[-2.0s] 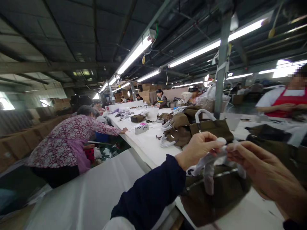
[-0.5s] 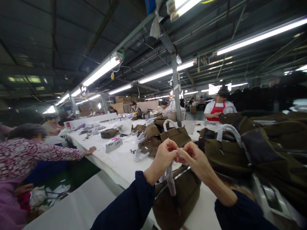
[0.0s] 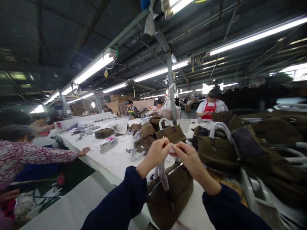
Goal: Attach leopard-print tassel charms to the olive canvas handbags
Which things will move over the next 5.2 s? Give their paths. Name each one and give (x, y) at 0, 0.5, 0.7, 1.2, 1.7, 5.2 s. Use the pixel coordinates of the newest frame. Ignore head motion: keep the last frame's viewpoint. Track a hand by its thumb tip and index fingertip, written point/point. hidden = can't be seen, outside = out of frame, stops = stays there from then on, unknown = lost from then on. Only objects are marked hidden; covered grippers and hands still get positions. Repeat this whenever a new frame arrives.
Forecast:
olive canvas handbag: (170, 193) (170, 194) (170, 196) (170, 206) (170, 205) hidden
olive canvas handbag: (218, 152) (218, 152) (218, 152) (218, 152) (218, 152) (214, 144)
left hand: (172, 144)/(169, 150) (176, 141)/(171, 147) (174, 157)/(171, 144) (175, 162)/(176, 149) (175, 163)/(174, 150) (160, 193)/(161, 185)
right hand: (172, 147)/(174, 153) (172, 150)/(178, 154) (178, 150)/(178, 159) (168, 149)/(164, 154) (168, 148)/(160, 155) (209, 126)/(210, 126)

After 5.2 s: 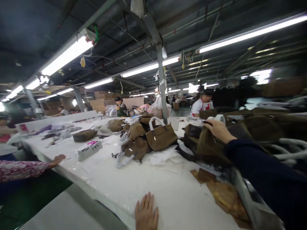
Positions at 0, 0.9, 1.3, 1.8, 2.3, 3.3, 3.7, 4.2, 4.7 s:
olive canvas handbag: (212, 146) outside outside outside outside outside stops
leopard-print tassel charm: hidden (185, 215) (177, 222) (186, 225) (187, 226) (189, 224) (182, 219) (179, 214) (188, 228)
left hand: (152, 208)/(154, 196) (162, 213)/(174, 208) (150, 200)/(148, 199) (189, 225)/(187, 213) (190, 223)/(187, 219) (186, 220)/outside (184, 220)/(188, 215) (181, 217)/(182, 218) (194, 229)/outside
right hand: (204, 125)/(205, 125) (220, 165)/(205, 167) (222, 211)/(216, 208) (218, 219)/(217, 223) outside (206, 215)/(202, 212) (192, 204)/(186, 205) (186, 198)/(186, 202) (189, 196)/(189, 201)

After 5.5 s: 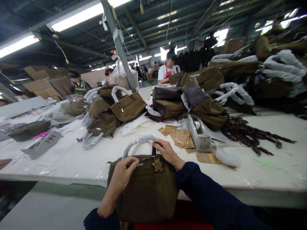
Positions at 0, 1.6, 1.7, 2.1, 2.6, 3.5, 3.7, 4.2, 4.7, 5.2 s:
olive canvas handbag: (144, 188) (137, 182) (137, 182) (138, 182) (140, 187) (141, 186) (143, 190) stops
leopard-print tassel charm: (156, 165) (152, 172) (151, 172) (148, 172) (145, 184) (146, 183) (144, 180) (145, 180) (144, 175) (145, 174)
thin clear plastic tag fastener: hidden hidden hidden hidden (268, 175) hidden hidden (155, 180) (156, 162) (158, 162)
left hand: (138, 161)/(139, 165) (158, 166)/(152, 168) (159, 167)/(152, 170) (157, 166)/(152, 167) (153, 168)/(154, 166) (154, 168)/(155, 171) (155, 168)/(155, 170) (153, 167)/(153, 166) (152, 168)/(148, 164) (152, 167)/(148, 164)
right hand: (153, 143)/(151, 145) (228, 163)/(230, 164) (235, 162)/(237, 162) (236, 162)/(235, 164) (270, 178)/(270, 176) (161, 182)/(159, 182) (156, 159)/(156, 157) (149, 155)/(149, 159) (164, 166)/(165, 170) (166, 165)/(168, 168)

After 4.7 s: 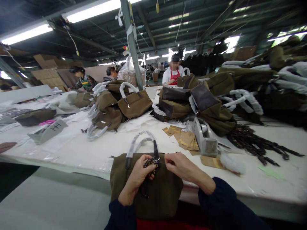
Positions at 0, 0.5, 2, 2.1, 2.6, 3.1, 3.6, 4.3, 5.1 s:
leopard-print tassel charm: (149, 171) (150, 170) (153, 171) (153, 171) (152, 171) (153, 172) (152, 171) (158, 170) (156, 169)
right hand: (170, 165)/(171, 168) (172, 164)/(173, 166) (165, 165)/(165, 166) (167, 167)/(166, 169) (165, 162)/(165, 165) (166, 163)/(166, 166) (162, 162)/(162, 164) (163, 162)/(162, 164) (162, 160)/(161, 161)

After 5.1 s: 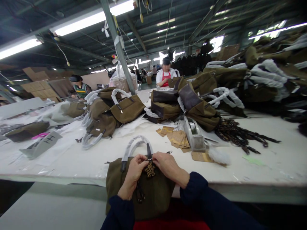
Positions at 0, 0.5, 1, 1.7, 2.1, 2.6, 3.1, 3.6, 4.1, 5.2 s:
olive canvas handbag: (140, 187) (139, 187) (135, 176) (141, 188) (141, 188) (140, 188) (140, 187) (142, 186) (141, 188) (143, 189)
leopard-print tassel charm: (150, 170) (141, 167) (140, 164) (140, 171) (143, 169) (143, 170) (146, 175) (147, 175) (150, 175) (155, 173)
left hand: (149, 162)/(146, 161) (146, 163)/(143, 159) (142, 169)/(140, 159) (142, 164)/(140, 161) (143, 166)/(141, 163) (146, 168)/(144, 164) (147, 162)/(149, 161) (143, 159)/(145, 161) (144, 157)/(145, 155) (147, 161)/(153, 156)
right hand: (154, 161)/(154, 162) (149, 164)/(150, 161) (146, 165)/(146, 167) (150, 163)/(151, 165) (151, 163)/(150, 164) (151, 161)/(150, 163) (152, 159)/(150, 160) (148, 158)/(146, 158) (148, 160)/(150, 163) (154, 161)/(156, 163)

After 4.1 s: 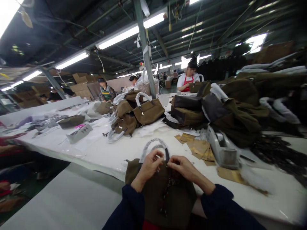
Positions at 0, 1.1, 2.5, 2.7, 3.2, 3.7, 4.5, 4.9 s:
olive canvas handbag: (161, 192) (160, 193) (156, 176) (154, 175) (158, 181) (160, 189) stops
leopard-print tassel charm: (170, 181) (174, 180) (173, 177) (174, 177) (174, 174) stops
thin clear plastic tag fastener: hidden hidden hidden hidden hidden (172, 162) (171, 154) (170, 154)
left hand: (165, 161)/(165, 159) (166, 166)/(172, 162) (171, 164)/(170, 166) (172, 163)/(173, 165) (168, 163)/(164, 165) (166, 156)/(168, 160) (170, 155)/(171, 156) (170, 154)/(170, 157)

